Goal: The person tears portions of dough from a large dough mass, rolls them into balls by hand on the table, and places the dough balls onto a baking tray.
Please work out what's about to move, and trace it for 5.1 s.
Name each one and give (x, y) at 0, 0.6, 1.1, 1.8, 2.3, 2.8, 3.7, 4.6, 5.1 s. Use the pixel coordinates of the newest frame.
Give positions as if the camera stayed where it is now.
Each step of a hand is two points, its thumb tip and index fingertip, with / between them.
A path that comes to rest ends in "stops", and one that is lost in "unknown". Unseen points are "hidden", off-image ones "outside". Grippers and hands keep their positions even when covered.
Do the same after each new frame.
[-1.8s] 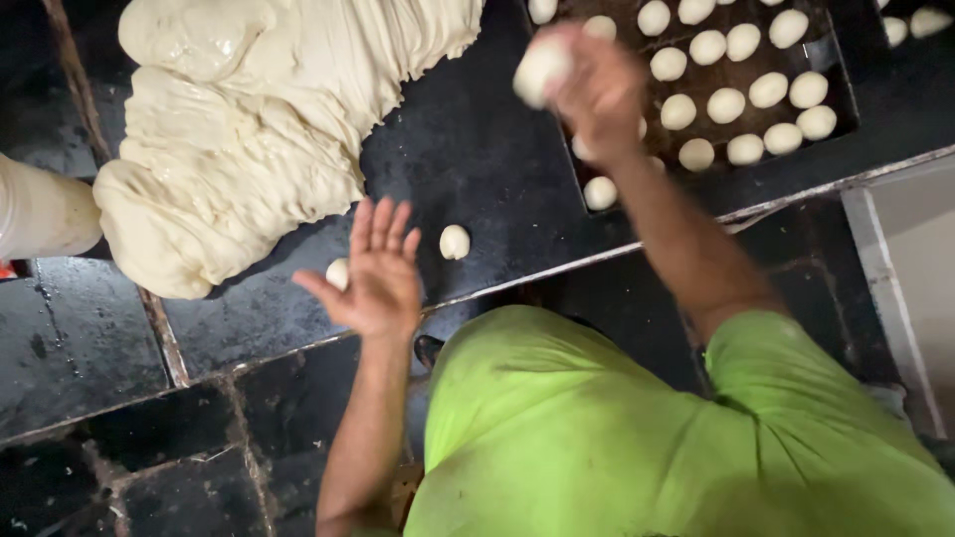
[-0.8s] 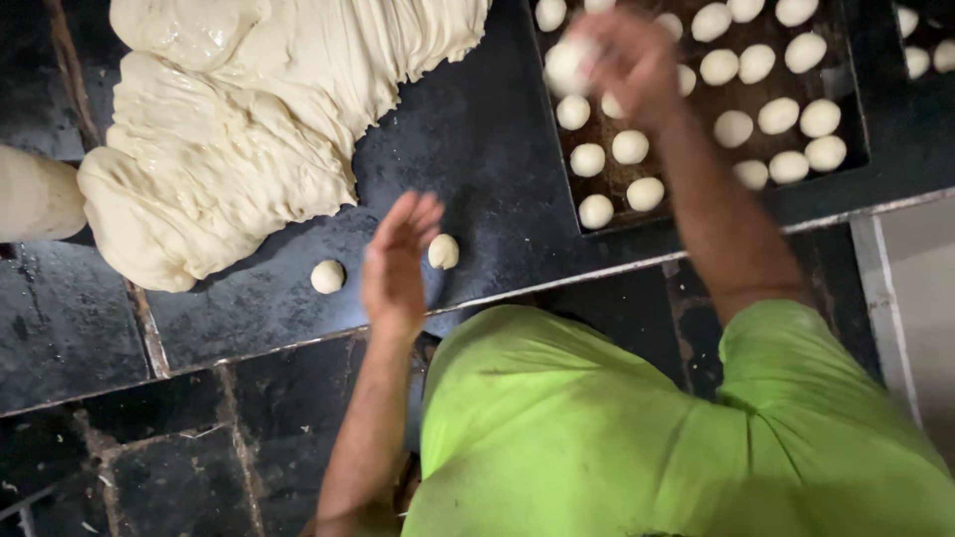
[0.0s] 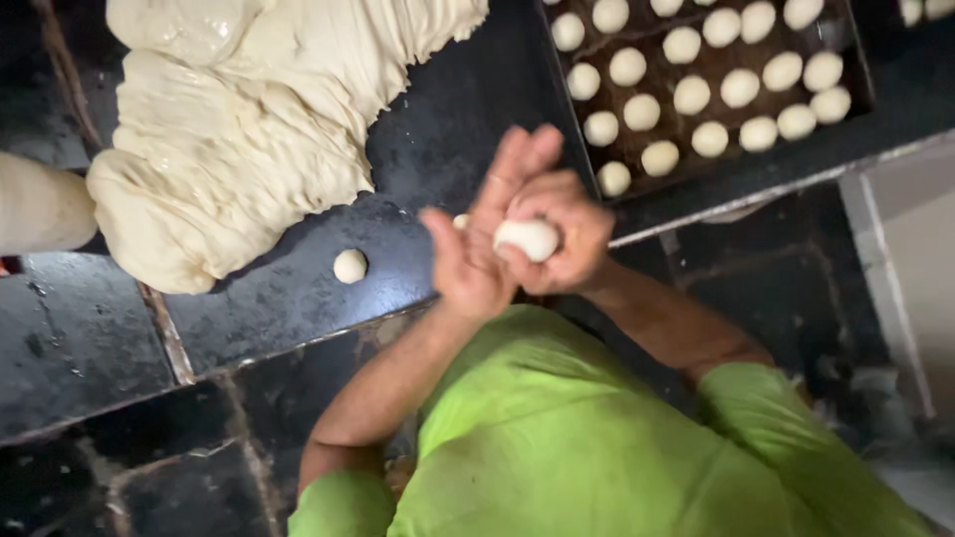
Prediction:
smooth white dough ball: (527, 239) (542, 194) hidden hidden hidden hidden hidden hidden hidden
small round dough ball: (461, 222) (461, 222) (461, 222) hidden hidden hidden (400, 267) (436, 210) (436, 213)
left hand: (420, 207)/(522, 133) (459, 185)/(563, 120) (388, 253)/(407, 222) (368, 258)/(357, 254) (389, 274)/(382, 267) (403, 284)/(399, 274) (383, 260)/(378, 250) (403, 240)/(384, 230) (421, 252)/(405, 239)
right hand: (486, 252)/(511, 217) (542, 211)/(540, 162) unknown

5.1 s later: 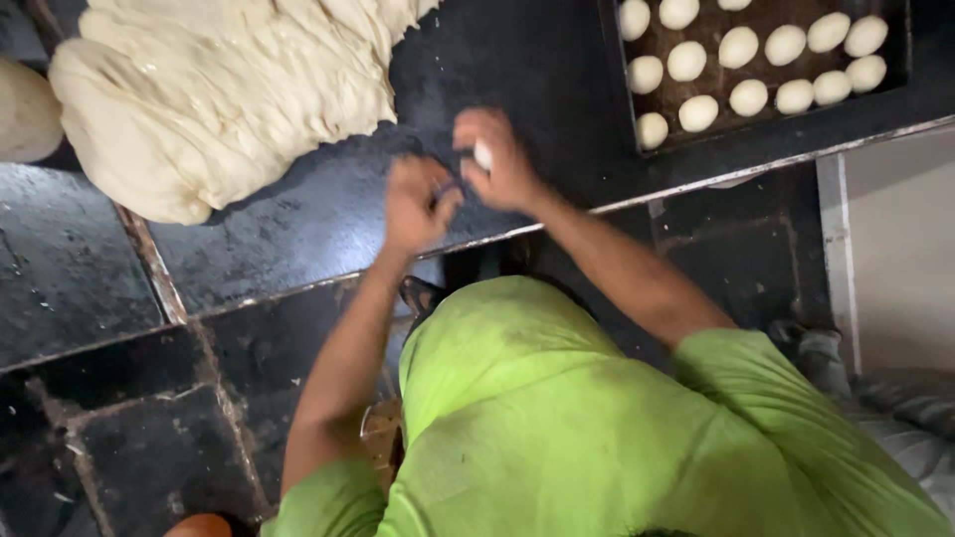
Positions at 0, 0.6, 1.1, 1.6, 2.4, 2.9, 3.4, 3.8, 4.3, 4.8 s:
small round dough ball: hidden (458, 203) (630, 85) outside outside outside hidden hidden hidden hidden
small round dough ball: (483, 155) (500, 180) (691, 136) outside outside hidden hidden hidden hidden hidden
small dough portion: hidden hidden hidden hidden hidden hidden hidden hidden (486, 274) (466, 163)
left hand: (455, 198)/(440, 182) (468, 234)/(448, 176) (631, 102)/(635, 67) outside outside (372, 233)/(360, 227) (312, 248)/(307, 244) (315, 254)/(309, 250) (364, 258)/(343, 243) (330, 74)/(311, 82)
right hand: (473, 167)/(468, 143) (494, 209)/(497, 152) (650, 173)/(648, 137) outside outside outside unknown

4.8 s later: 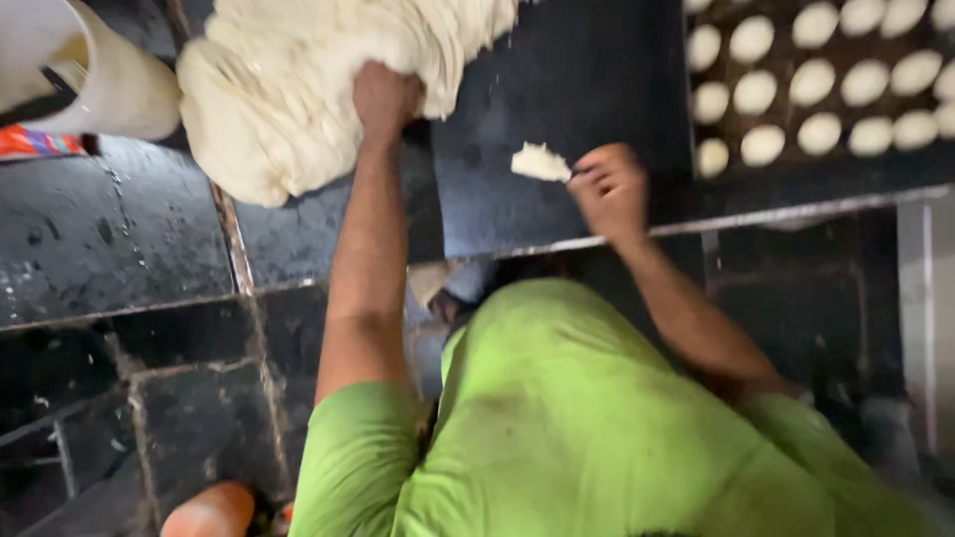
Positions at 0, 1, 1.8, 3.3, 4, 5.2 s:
small dough portion: (540, 163) (540, 163) hidden (522, 181) (515, 224) hidden
small dough portion: hidden (345, 293) (452, 231) (428, 216) (471, 243) hidden
left hand: (415, 88)/(397, 94) (365, 283)/(348, 286) (470, 245)/(450, 216) (441, 216)/(426, 204) (476, 246)/(471, 245) (485, 241)/(485, 232)
right hand: (573, 187)/(581, 174) (429, 162)/(412, 140) (505, 234)/(502, 216) (507, 197)/(513, 179) (522, 234)/(512, 224) (530, 219)/(527, 210)

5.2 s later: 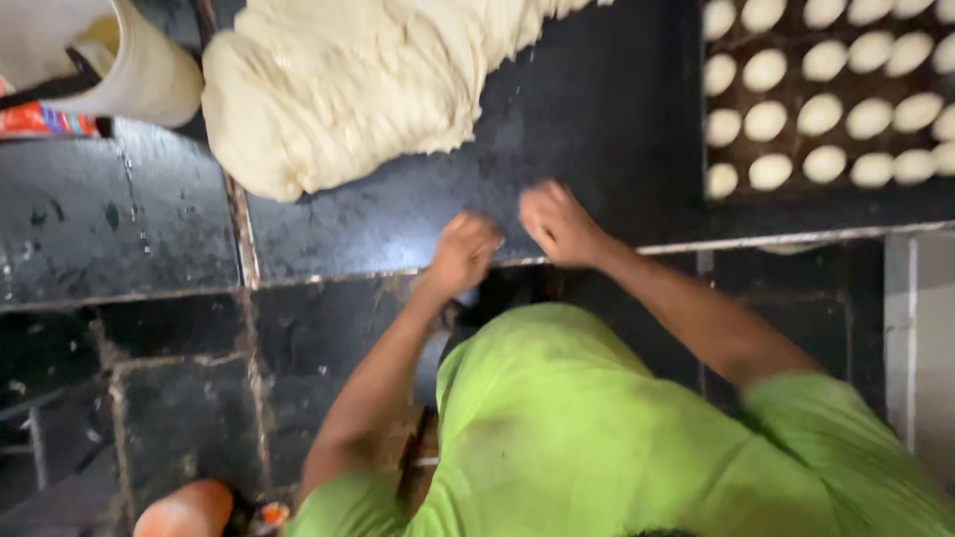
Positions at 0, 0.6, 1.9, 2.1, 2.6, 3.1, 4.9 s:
small dough portion: hidden (594, 243) (610, 174) (612, 163) (602, 147) (599, 158) hidden
small dough portion: hidden (430, 258) (445, 207) (447, 200) (442, 180) (441, 183) hidden
left hand: (492, 240)/(493, 231) (447, 247)/(441, 233) (495, 251)/(494, 241) (471, 206)/(456, 190) (472, 178)/(451, 164) (468, 169)/(441, 152) (481, 144)/(483, 127)
right hand: (538, 220)/(535, 211) (579, 242)/(579, 240) (552, 239)/(551, 228) (584, 174)/(595, 155) (579, 154)/(594, 131) (573, 161)/(594, 132) unknown

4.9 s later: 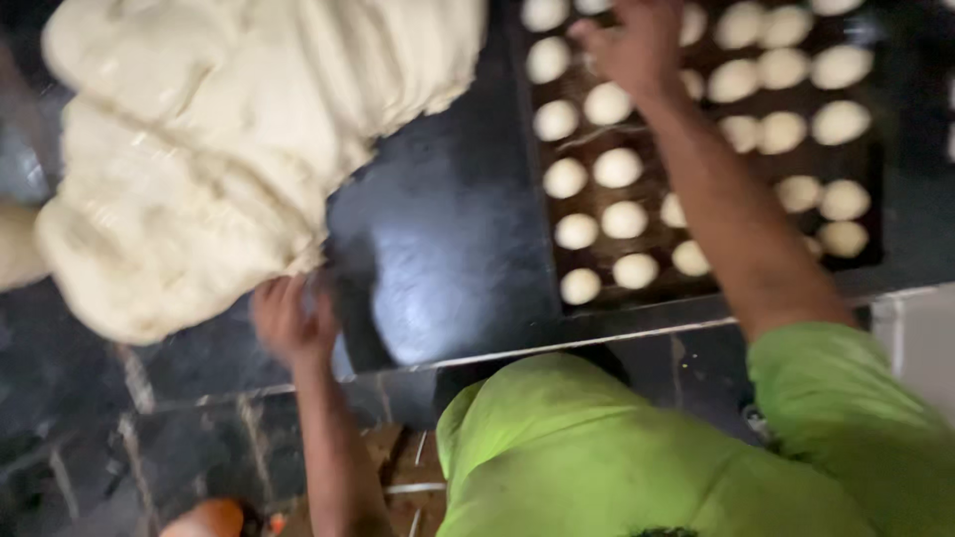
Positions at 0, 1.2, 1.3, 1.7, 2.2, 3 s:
left hand: (310, 293)/(305, 280) outside outside outside outside outside

